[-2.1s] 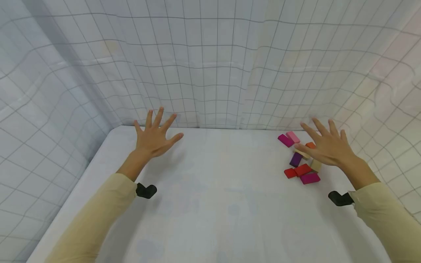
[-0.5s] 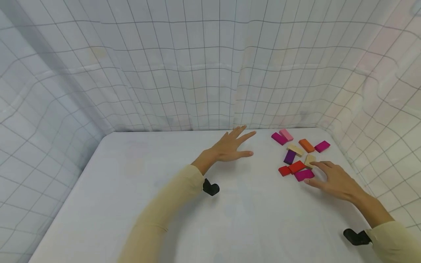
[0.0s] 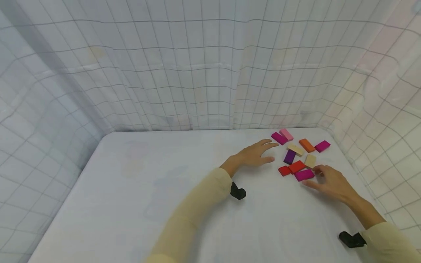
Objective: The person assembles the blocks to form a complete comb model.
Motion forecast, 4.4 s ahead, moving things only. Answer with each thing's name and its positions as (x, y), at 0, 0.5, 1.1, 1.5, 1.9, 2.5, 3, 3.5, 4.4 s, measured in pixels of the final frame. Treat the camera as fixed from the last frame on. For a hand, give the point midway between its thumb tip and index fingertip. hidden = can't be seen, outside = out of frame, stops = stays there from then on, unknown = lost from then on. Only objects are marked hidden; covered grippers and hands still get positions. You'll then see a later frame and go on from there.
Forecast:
dark purple block: (289, 156) (290, 158) (283, 159) (277, 157) (268, 152) (248, 152) (218, 165) (207, 172) (213, 163)
magenta block: (304, 175) (304, 175) (304, 174) (306, 174) (303, 163) (283, 146) (242, 139) (218, 144) (216, 145)
left hand: (269, 151) (282, 156) (276, 161) (271, 158) (263, 153) (242, 153) (212, 167) (203, 172) (206, 164)
right hand: (300, 177) (299, 177) (297, 176) (300, 176) (297, 164) (277, 145) (236, 140) (213, 143) (212, 141)

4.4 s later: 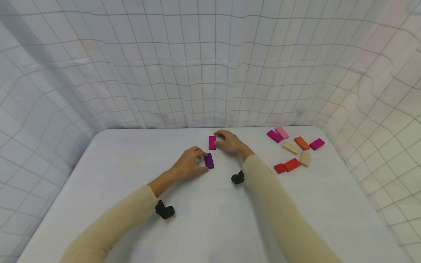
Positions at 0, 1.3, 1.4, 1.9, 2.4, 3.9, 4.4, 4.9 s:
dark purple block: (209, 161) (213, 153) stops
left hand: (202, 162) (205, 155) (205, 152) (206, 146) stops
right hand: (207, 138) (208, 135) (209, 134) (231, 130) (250, 130) (290, 158) (294, 158) (295, 152)

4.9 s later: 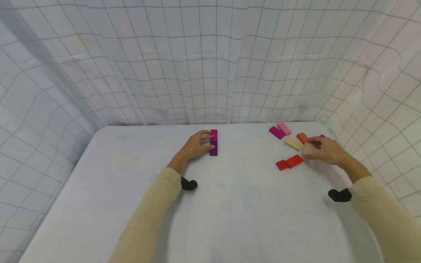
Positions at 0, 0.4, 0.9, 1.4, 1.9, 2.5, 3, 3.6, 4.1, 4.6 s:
cream wooden block: (309, 149) (297, 144) (271, 143) (247, 147) (226, 158) (220, 163) (217, 163) (214, 162) stops
right hand: (298, 149) (287, 144) (262, 143) (239, 149) (218, 159) (213, 163) (214, 165) (211, 163) (211, 163) (215, 162)

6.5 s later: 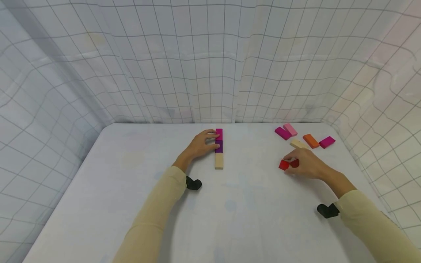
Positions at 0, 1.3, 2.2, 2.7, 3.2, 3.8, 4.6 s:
short red block: (284, 165) (249, 162) (224, 172) (223, 173) (219, 172) stops
right hand: (277, 165) (244, 163) (219, 173) (218, 176) (215, 175) (215, 174) (230, 167)

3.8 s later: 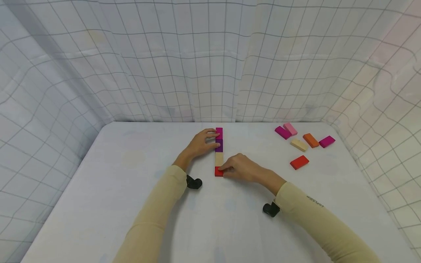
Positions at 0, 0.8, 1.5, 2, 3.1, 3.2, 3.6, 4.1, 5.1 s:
long red block: (299, 162) (299, 162) (299, 162) (299, 162) (298, 162) (297, 162) (290, 160) (269, 163) (231, 182)
right hand: (215, 173) (231, 167) (256, 160) (281, 160) (291, 163) (291, 163) (285, 160) (264, 163) (225, 182)

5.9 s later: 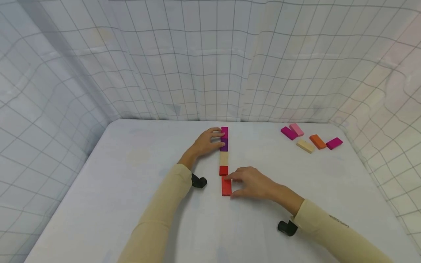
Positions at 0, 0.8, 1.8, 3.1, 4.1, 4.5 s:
right hand: (221, 188) (218, 188) (229, 180) (310, 133) (326, 145) (327, 146)

